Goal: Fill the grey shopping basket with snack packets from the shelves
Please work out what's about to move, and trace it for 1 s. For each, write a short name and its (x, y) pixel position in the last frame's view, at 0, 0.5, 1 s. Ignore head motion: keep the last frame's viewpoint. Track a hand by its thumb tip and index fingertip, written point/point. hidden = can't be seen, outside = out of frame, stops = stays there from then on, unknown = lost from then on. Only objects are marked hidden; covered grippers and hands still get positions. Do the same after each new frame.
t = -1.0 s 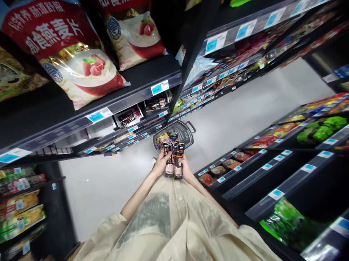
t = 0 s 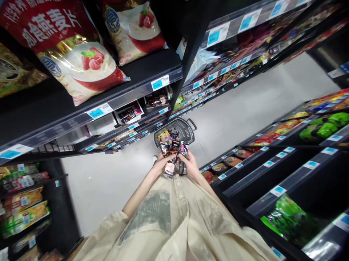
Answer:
bunch of black snack packets: (172, 158) (147, 167) (136, 195)
black snack packet: (183, 150) (164, 141) hidden
left hand: (176, 155)/(174, 152) (149, 165)/(149, 159) (133, 189)/(133, 183)
right hand: (178, 154)/(180, 152) (162, 147)/(161, 144) (128, 118)/(122, 113)

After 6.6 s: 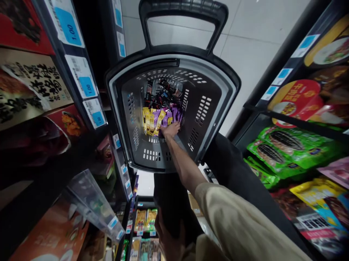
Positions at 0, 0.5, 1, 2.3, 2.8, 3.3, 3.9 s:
bunch of purple snack packets: (171, 117) (174, 119) (177, 122) hidden hidden hidden hidden
right hand: (162, 126)/(176, 121) (169, 125)/(176, 121) (172, 127)/(176, 123) unknown

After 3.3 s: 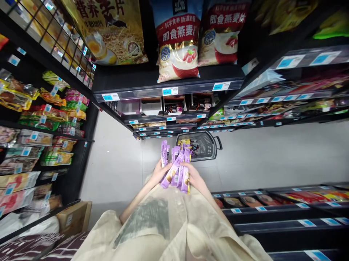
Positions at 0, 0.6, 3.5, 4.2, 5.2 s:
bunch of purple snack packets: (176, 166) (183, 166) hidden (170, 137) (163, 130)
yellow snack packet: (189, 180) (198, 178) hidden (167, 144) (164, 140)
left hand: (173, 163)/(169, 159) (182, 165)/(178, 160) (156, 129)/(158, 128) (162, 137)/(163, 139) (162, 140)/(163, 132)

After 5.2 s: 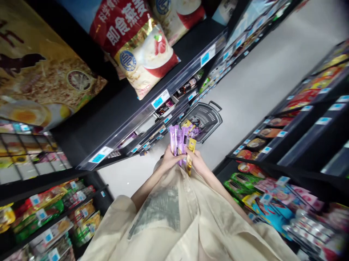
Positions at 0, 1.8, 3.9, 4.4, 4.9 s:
bunch of purple snack packets: (178, 144) (129, 139) (119, 137) hidden hidden
left hand: (186, 155)/(178, 144) (127, 139)/(123, 137) (150, 143)/(145, 144) (173, 146)/(173, 148) (187, 134)/(187, 135)
right hand: (183, 148)/(183, 153) (185, 147)/(182, 146) (198, 165)/(197, 168) (207, 140)/(208, 142) (193, 132)/(195, 133)

